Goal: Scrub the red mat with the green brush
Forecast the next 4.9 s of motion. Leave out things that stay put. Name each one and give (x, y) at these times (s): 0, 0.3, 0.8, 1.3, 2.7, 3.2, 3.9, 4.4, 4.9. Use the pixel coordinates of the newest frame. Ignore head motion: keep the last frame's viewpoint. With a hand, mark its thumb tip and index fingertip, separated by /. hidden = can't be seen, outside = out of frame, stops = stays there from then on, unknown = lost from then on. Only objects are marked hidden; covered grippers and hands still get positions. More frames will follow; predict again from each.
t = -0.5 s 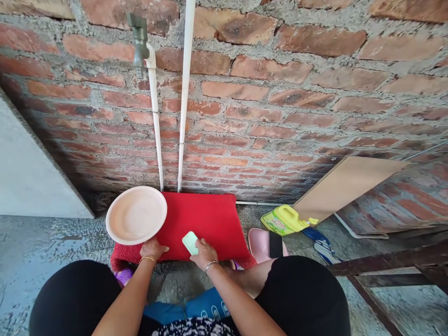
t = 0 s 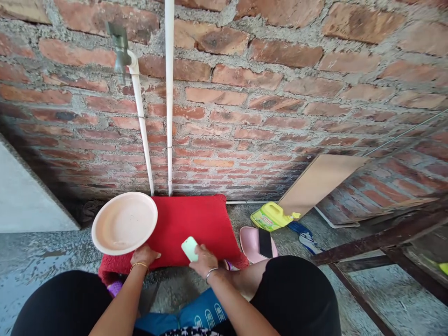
light green scrub brush: (190, 249) (194, 238) (199, 223) (190, 217) hidden (174, 214) (196, 221) (220, 224) (243, 227)
left hand: (158, 255)/(148, 246) (161, 254)/(158, 248) (163, 242)/(163, 231) (169, 235)/(166, 225) (168, 235)/(165, 226) (166, 237)/(165, 228) (166, 252)/(154, 248) (162, 264)/(154, 246) (164, 264)/(157, 249)

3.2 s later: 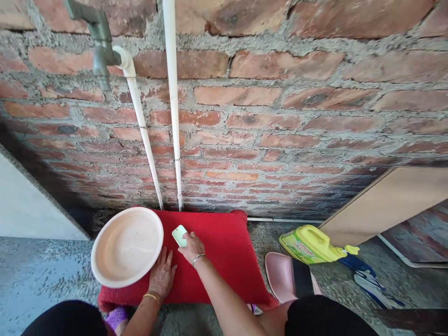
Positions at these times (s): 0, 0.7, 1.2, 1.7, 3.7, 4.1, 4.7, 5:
light green scrub brush: (181, 236) (207, 248) (238, 254) (270, 261) (214, 278) (261, 284) (258, 287) (206, 301)
left hand: (171, 264)/(171, 251) (170, 285)/(156, 276) (165, 301)/(157, 274) (166, 303)/(159, 280) (166, 310)/(158, 283) stops
right hand: (182, 250)/(184, 238) (213, 264)/(212, 250) unknown

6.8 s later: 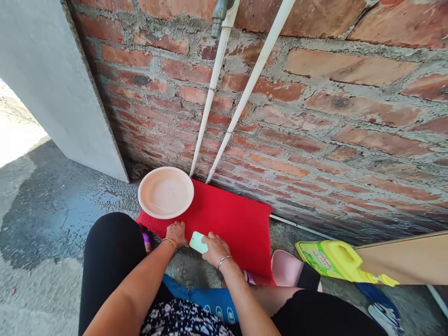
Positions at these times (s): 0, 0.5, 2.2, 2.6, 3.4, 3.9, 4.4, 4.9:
light green scrub brush: (199, 243) (202, 238) (210, 233) (246, 237) (221, 224) (256, 236) (218, 231) (213, 215)
right hand: (210, 255)/(205, 244) (211, 250)/(206, 240) (214, 247)/(216, 238) (240, 242)/(244, 242) (218, 232)/(222, 228) (246, 237)/(251, 239) (219, 241)/(222, 236) (210, 223)/(213, 219)

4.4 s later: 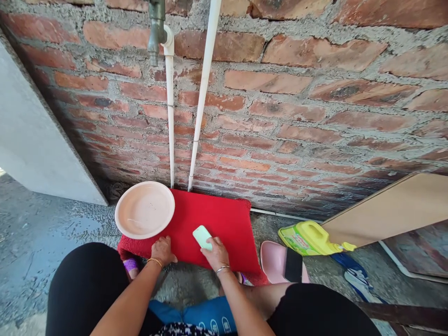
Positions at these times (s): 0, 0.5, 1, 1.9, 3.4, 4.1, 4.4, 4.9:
light green scrub brush: (203, 238) (196, 223) (229, 227) (233, 234) (208, 237) (226, 235) (207, 234) (233, 231)
right hand: (205, 249)/(207, 243) (194, 232)/(197, 227) (222, 230)/(227, 231) (225, 236)/(230, 237) (206, 244)/(209, 241) (219, 237)/(225, 238) (203, 241)/(207, 239) (223, 231)/(228, 233)

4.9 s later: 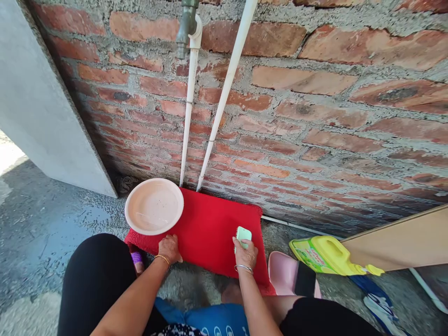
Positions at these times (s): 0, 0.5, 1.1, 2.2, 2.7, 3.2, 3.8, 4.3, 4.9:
light green scrub brush: (243, 237) (234, 235) (223, 232) (213, 228) (215, 222) (224, 224) (228, 219) (223, 213) (245, 235)
right hand: (233, 236)/(238, 239) (225, 237)/(230, 239) (220, 239)/(224, 239) (212, 234)/(215, 233) (212, 228)/(215, 227) (216, 225)/(221, 224) (216, 221)/(220, 217) (218, 218)/(222, 218) (237, 235)/(243, 239)

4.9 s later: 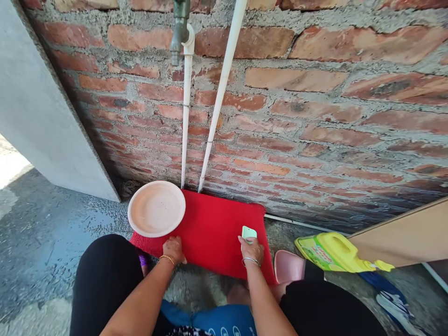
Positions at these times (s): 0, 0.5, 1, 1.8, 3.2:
light green scrub brush: (249, 235) (239, 233) (241, 244) (260, 253) (253, 258)
left hand: (183, 265)/(178, 243) (180, 262)/(179, 248) (176, 268)/(179, 243) (180, 276)/(180, 243) (173, 251)/(174, 244)
right hand: (240, 235)/(247, 240) (231, 237)/(237, 238) (239, 251)/(242, 248) (252, 260)/(256, 259) (241, 259)/(246, 260)

